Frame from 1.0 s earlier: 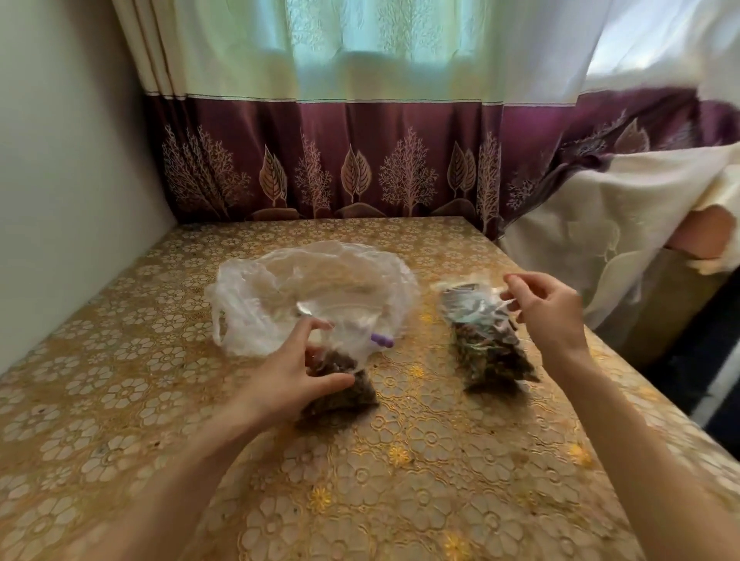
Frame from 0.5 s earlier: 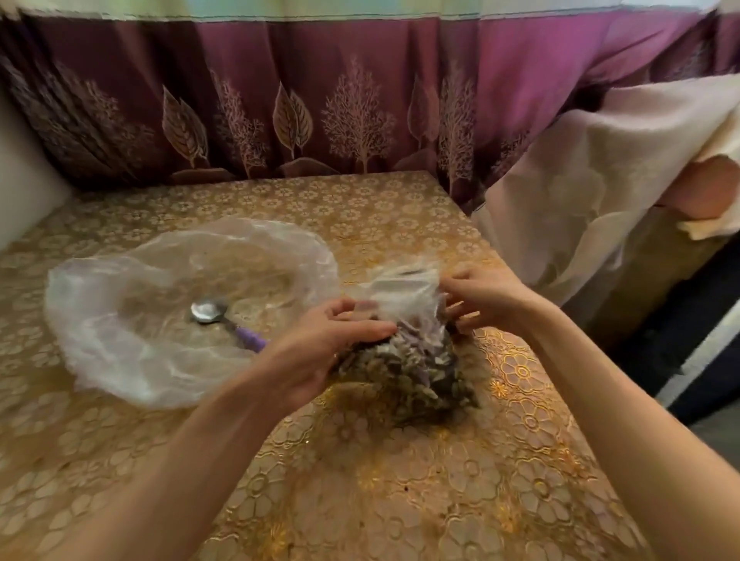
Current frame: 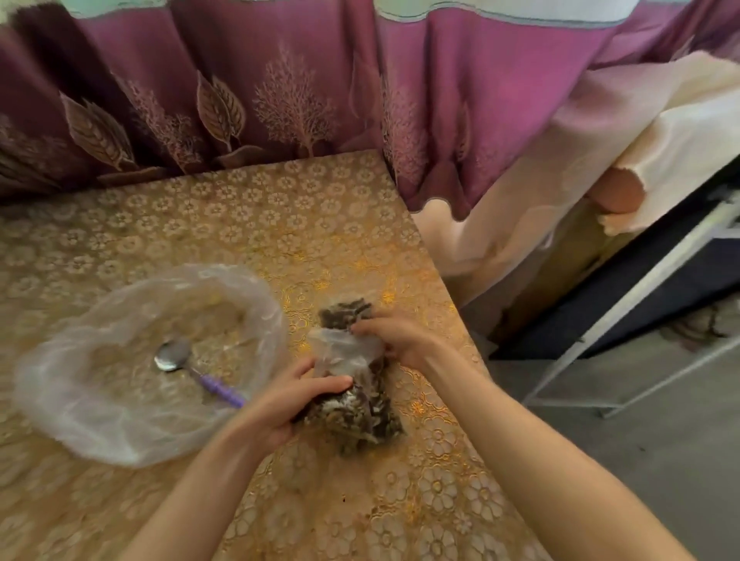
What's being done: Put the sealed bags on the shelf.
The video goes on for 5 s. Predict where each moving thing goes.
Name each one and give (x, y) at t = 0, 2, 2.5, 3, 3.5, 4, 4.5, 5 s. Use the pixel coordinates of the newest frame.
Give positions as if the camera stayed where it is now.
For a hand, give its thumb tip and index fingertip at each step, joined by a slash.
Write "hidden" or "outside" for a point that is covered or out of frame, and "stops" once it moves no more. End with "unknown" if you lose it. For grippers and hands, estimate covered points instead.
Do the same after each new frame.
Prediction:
clear zip bag of mixed nuts: (349, 393) outside outside outside outside outside outside outside
left hand: (356, 385)/(349, 361) outside outside outside outside outside outside outside

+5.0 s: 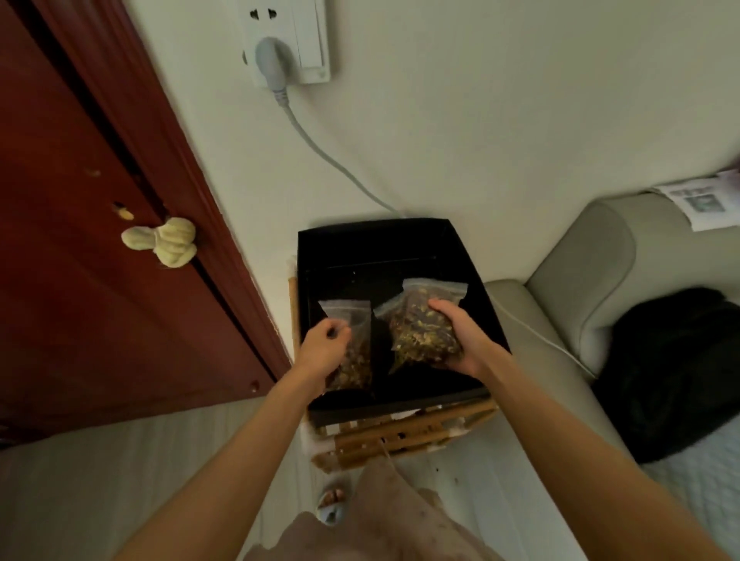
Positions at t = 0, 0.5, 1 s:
clear zip bag of mixed nuts: (399, 332) (396, 343) (403, 346)
left hand: (346, 324)/(350, 323) (348, 324)/(331, 306) (307, 319)/(296, 292)
right hand: (425, 302)/(411, 314) (420, 311)/(414, 324) (431, 316)/(434, 317)

